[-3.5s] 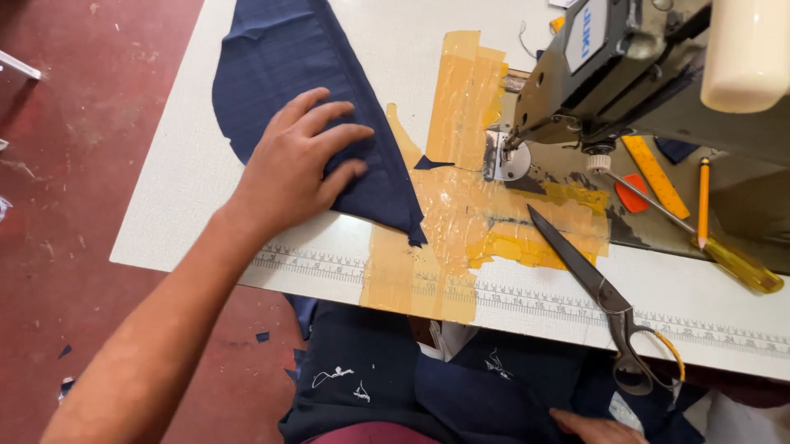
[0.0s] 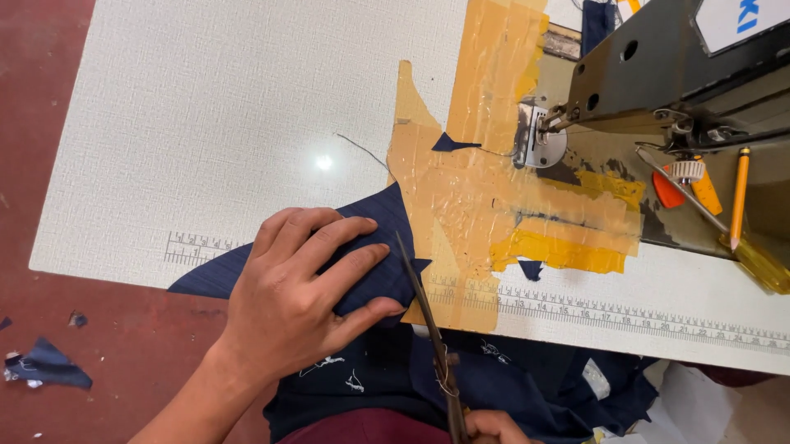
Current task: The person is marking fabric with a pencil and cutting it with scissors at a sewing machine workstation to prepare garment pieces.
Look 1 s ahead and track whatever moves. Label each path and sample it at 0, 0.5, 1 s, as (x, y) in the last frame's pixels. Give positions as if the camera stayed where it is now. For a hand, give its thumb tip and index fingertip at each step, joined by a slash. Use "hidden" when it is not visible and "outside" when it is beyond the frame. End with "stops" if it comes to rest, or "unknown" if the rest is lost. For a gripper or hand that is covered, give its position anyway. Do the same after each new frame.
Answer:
navy blue fabric piece: (315, 277) (317, 276) (302, 175)
left hand: (406, 301)/(379, 251) (405, 293)/(380, 239) (392, 3)/outside

